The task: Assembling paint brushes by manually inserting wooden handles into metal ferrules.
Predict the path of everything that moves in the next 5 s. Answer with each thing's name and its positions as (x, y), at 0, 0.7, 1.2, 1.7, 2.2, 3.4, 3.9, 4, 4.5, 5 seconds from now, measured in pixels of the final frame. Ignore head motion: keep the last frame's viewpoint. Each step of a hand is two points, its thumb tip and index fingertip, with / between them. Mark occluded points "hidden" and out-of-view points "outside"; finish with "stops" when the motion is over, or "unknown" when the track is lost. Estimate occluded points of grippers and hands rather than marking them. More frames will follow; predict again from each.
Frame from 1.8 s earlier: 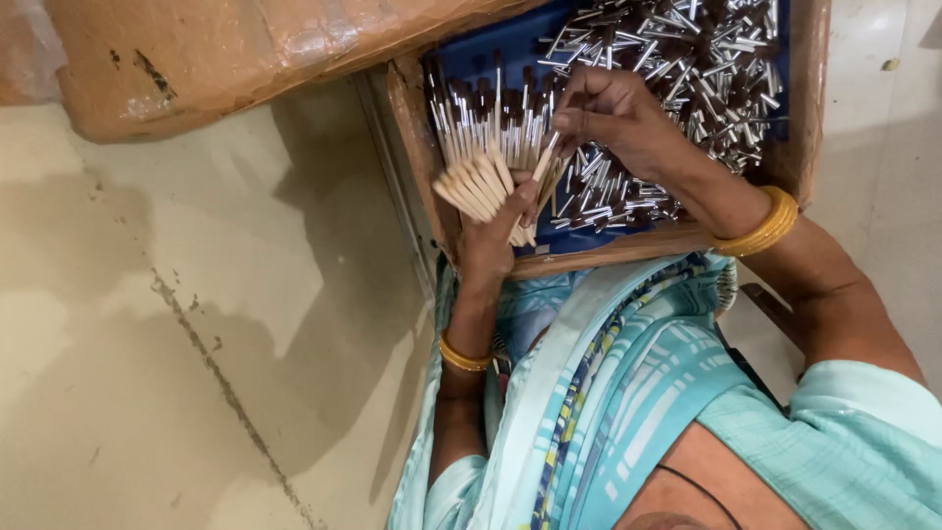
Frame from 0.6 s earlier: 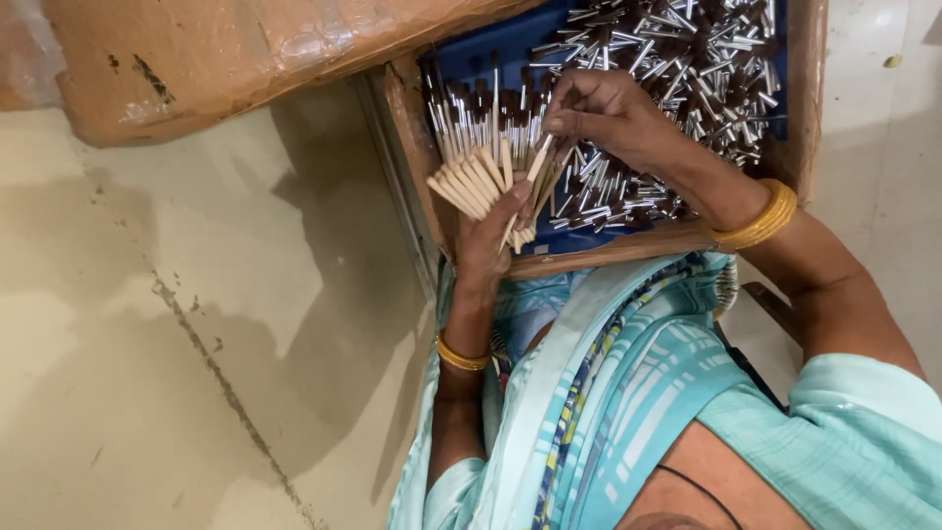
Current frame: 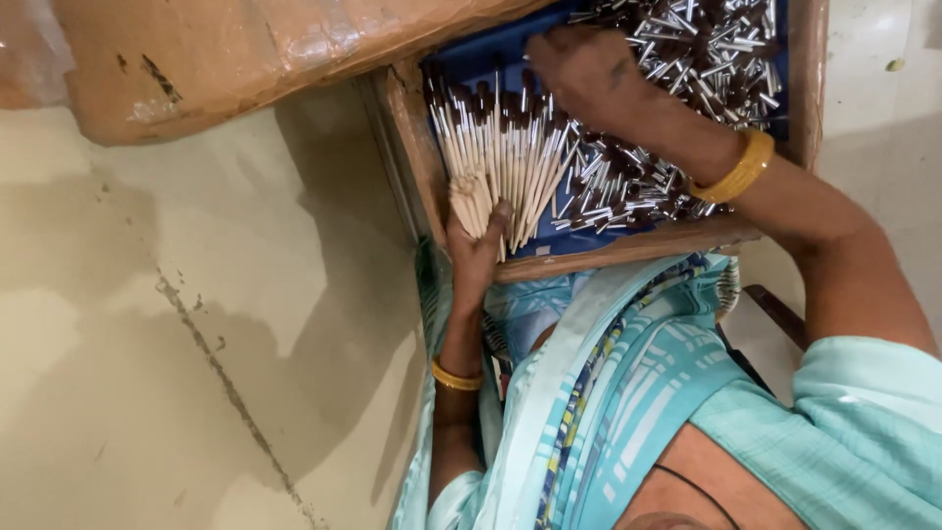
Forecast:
bundle of wooden handles: (471, 203) (483, 188) (516, 206) (481, 198) (483, 188) (463, 193) (491, 204) (517, 217) (471, 202) (478, 183)
brush head with metal ferrule: hidden (557, 130) (532, 149) hidden hidden hidden hidden hidden hidden hidden
brush head with metal ferrule: hidden hidden hidden hidden hidden (523, 116) (532, 134) (536, 140) hidden hidden
left hand: (503, 207)/(496, 194) (524, 187)/(528, 176) (521, 209)/(507, 186) (511, 202)/(511, 190) (513, 188)/(527, 173) (498, 194)/(505, 177) (514, 203)/(507, 185) (517, 216)/(509, 186) (500, 202)/(507, 199) (516, 185)/(524, 171)
right hand: (566, 79)/(552, 57) (555, 122)/(554, 126) (528, 152)/(533, 162) (557, 55)/(558, 52) (560, 107)/(554, 104) (527, 95)/(525, 95) (532, 123)/(532, 125) (535, 130)/(534, 137) (576, 35)/(580, 29) (558, 103)/(555, 108)

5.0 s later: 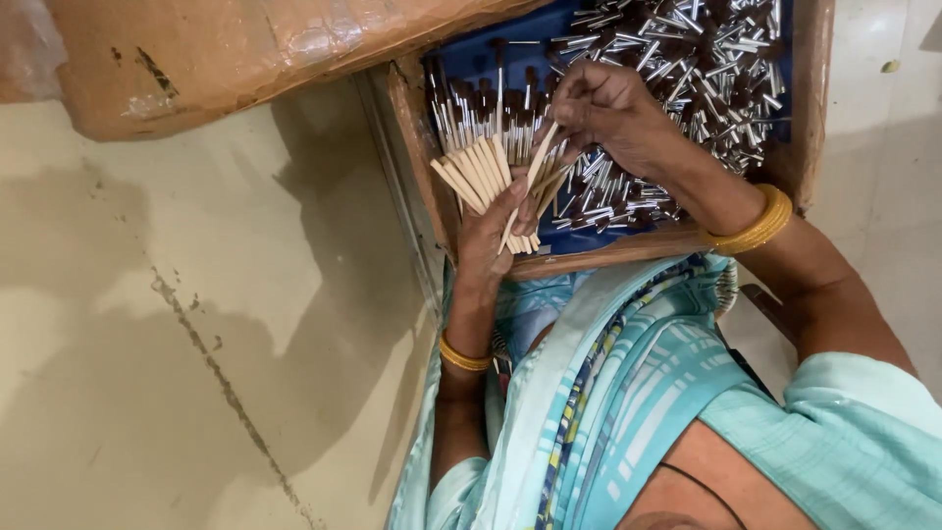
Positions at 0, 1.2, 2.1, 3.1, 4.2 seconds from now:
bundle of wooden handles: (480, 183) (476, 194) (481, 192) (496, 206) (474, 204)
left hand: (518, 185)/(525, 171) (511, 197)/(521, 181) (517, 196)/(526, 182) (515, 204)/(507, 194) (498, 205)/(499, 190)
right hand: (560, 103)/(558, 108) (545, 128)/(542, 124) (544, 139)/(543, 133) (584, 140)/(574, 128) (608, 65)/(598, 68)

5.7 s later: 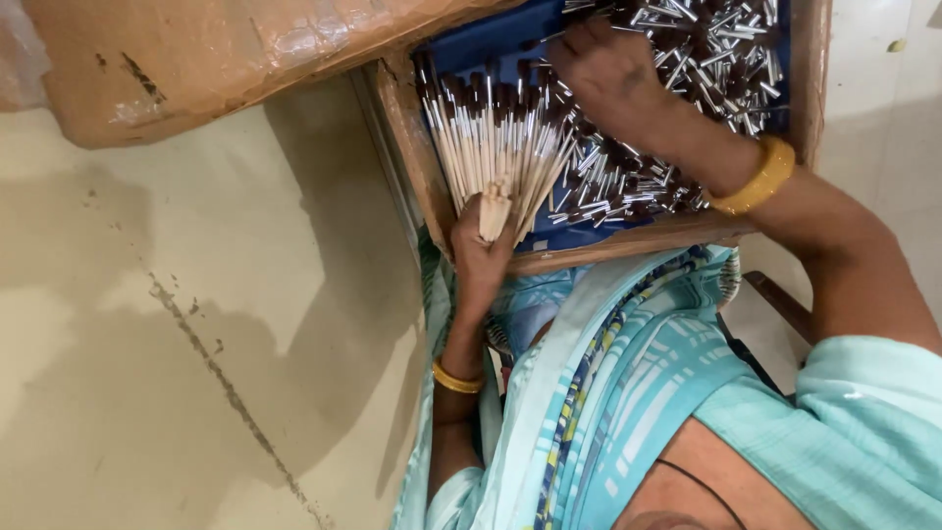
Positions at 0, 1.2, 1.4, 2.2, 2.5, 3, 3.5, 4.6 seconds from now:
bundle of wooden handles: (495, 211) (528, 204) (487, 206) (485, 175) (535, 195) (483, 193) (482, 179) (468, 186)
left hand: (513, 210)/(508, 198) (528, 206)/(515, 182) (510, 203)/(506, 192) (522, 178)/(531, 162) (539, 190)/(535, 164) (510, 197)/(515, 199) (523, 180)/(528, 171) (504, 183)/(504, 162)
right hand: (563, 80)/(553, 67) (547, 123)/(553, 121) (568, 93)/(562, 70) (577, 93)/(572, 96) (557, 115)/(561, 120) (547, 78)/(532, 61) (561, 97)/(558, 98) (552, 47)/(547, 37)

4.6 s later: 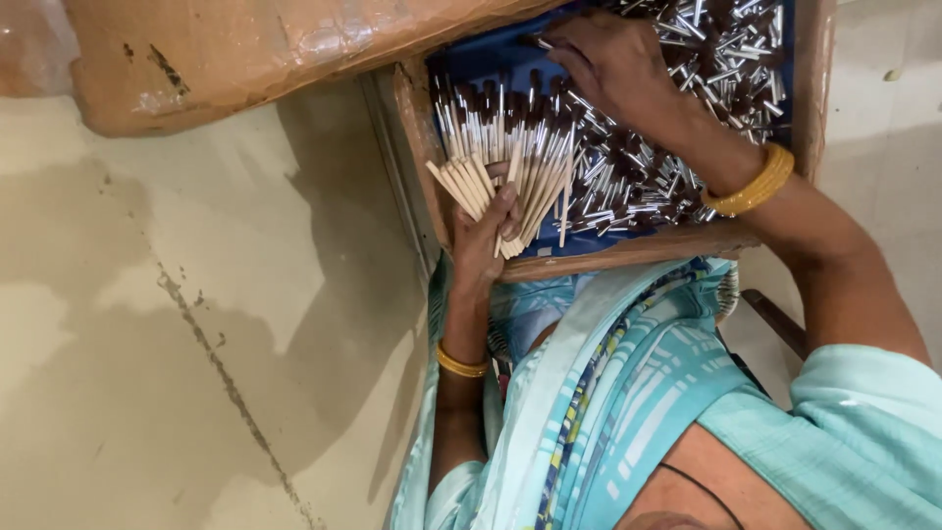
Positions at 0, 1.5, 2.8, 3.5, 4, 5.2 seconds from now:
bundle of wooden handles: (471, 191) (471, 189) (478, 194) (491, 200) (497, 210) (500, 199)
brush head with metal ferrule: hidden (536, 100) (543, 121) (545, 133) hidden hidden
left hand: (506, 189)/(506, 168) (503, 191)/(510, 169) (508, 197)/(519, 174) (527, 195)/(526, 183) (508, 215)/(503, 190) (525, 202)/(533, 182)
right hand: (557, 56)/(552, 47) (533, 98)/(532, 92) (542, 126)/(537, 120) (541, 147)/(540, 143) (540, 187)/(538, 164) (548, 89)/(553, 77)

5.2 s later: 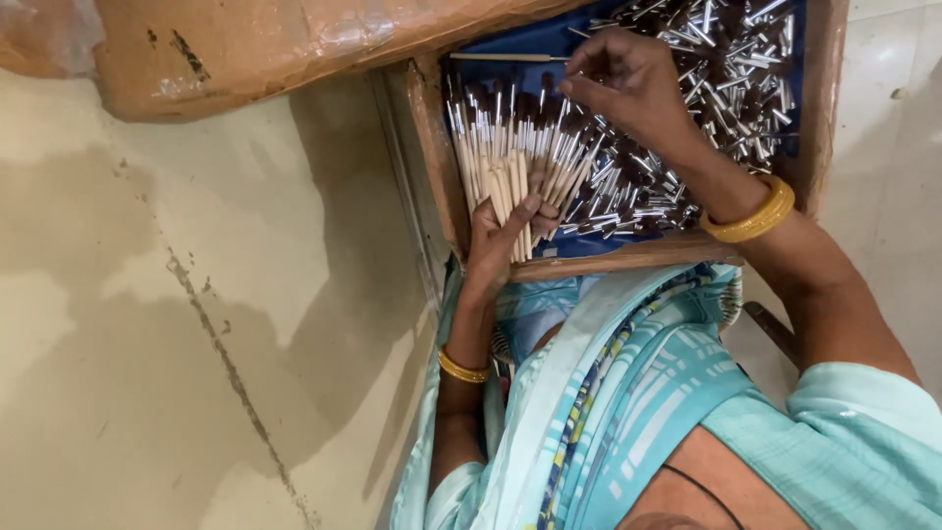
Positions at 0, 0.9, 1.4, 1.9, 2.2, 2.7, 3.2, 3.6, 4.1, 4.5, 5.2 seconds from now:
bundle of wooden handles: (508, 194) (504, 199) (496, 208) (505, 192) (493, 197) (490, 176) (499, 181) (490, 205) (498, 185) (500, 185) (491, 201)
brush head with metal ferrule: (567, 97) (569, 147) hidden hidden hidden hidden hidden hidden hidden hidden hidden
brush head with metal ferrule: hidden hidden hidden hidden hidden (567, 43) (569, 134) hidden hidden hidden hidden
left hand: (533, 198)/(541, 180) (546, 196)/(547, 183) (510, 220)/(508, 199) (509, 207)/(504, 184) (504, 204)/(502, 187) (520, 185)/(525, 158) (544, 182)/(553, 167) (512, 213)/(512, 192) (526, 190)/(539, 173) (539, 192)/(543, 179) (510, 206)/(517, 190)
right hand: (562, 85)/(568, 74) (577, 133)/(580, 132) (564, 80)/(542, 56) (573, 59)/(563, 53) (563, 93)/(575, 97) (585, 53)/(590, 47) (571, 125)/(570, 128) (585, 61)/(571, 49) (566, 106)/(562, 106) (564, 128)/(569, 131) (567, 77)/(567, 65)

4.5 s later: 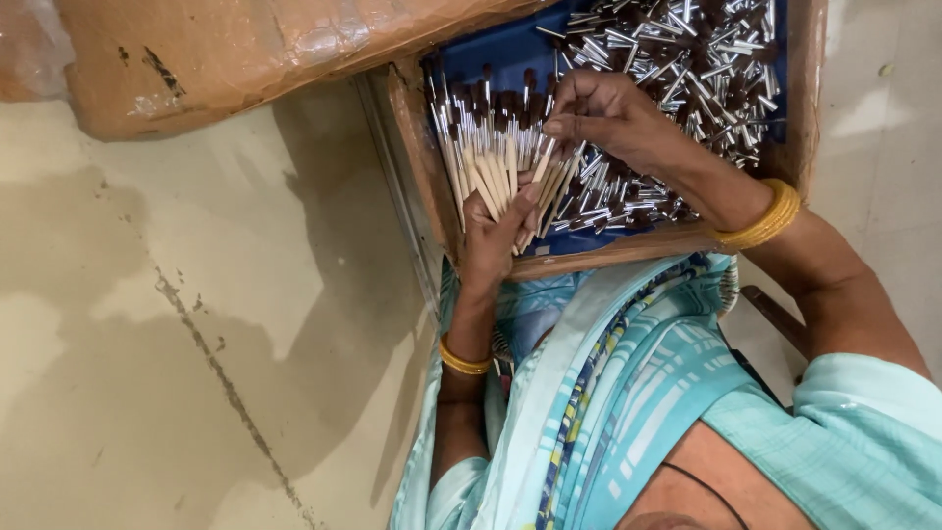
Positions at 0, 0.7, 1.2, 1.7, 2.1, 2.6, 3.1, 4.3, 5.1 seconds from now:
bundle of wooden handles: (492, 185) (483, 202) (486, 188) (529, 206) (491, 200) (491, 180) (497, 196) (496, 192) (488, 182)
brush head with metal ferrule: hidden hidden (555, 125) (551, 151) hidden hidden hidden hidden hidden
left hand: (531, 192)/(534, 178) (503, 206)/(510, 189) (513, 191)/(527, 168) (529, 214)/(528, 180) (503, 212)/(509, 203) (519, 191)/(530, 172) (499, 201)/(501, 182) (527, 194)/(536, 179) (508, 194)/(523, 170)
right hand: (553, 126)/(559, 128) (556, 71)/(556, 58) (565, 107)/(558, 112) (552, 140)/(555, 150) (573, 71)/(571, 66) (560, 118)/(555, 119) (584, 62)/(567, 66) (545, 133)/(544, 133) (554, 92)/(553, 88)

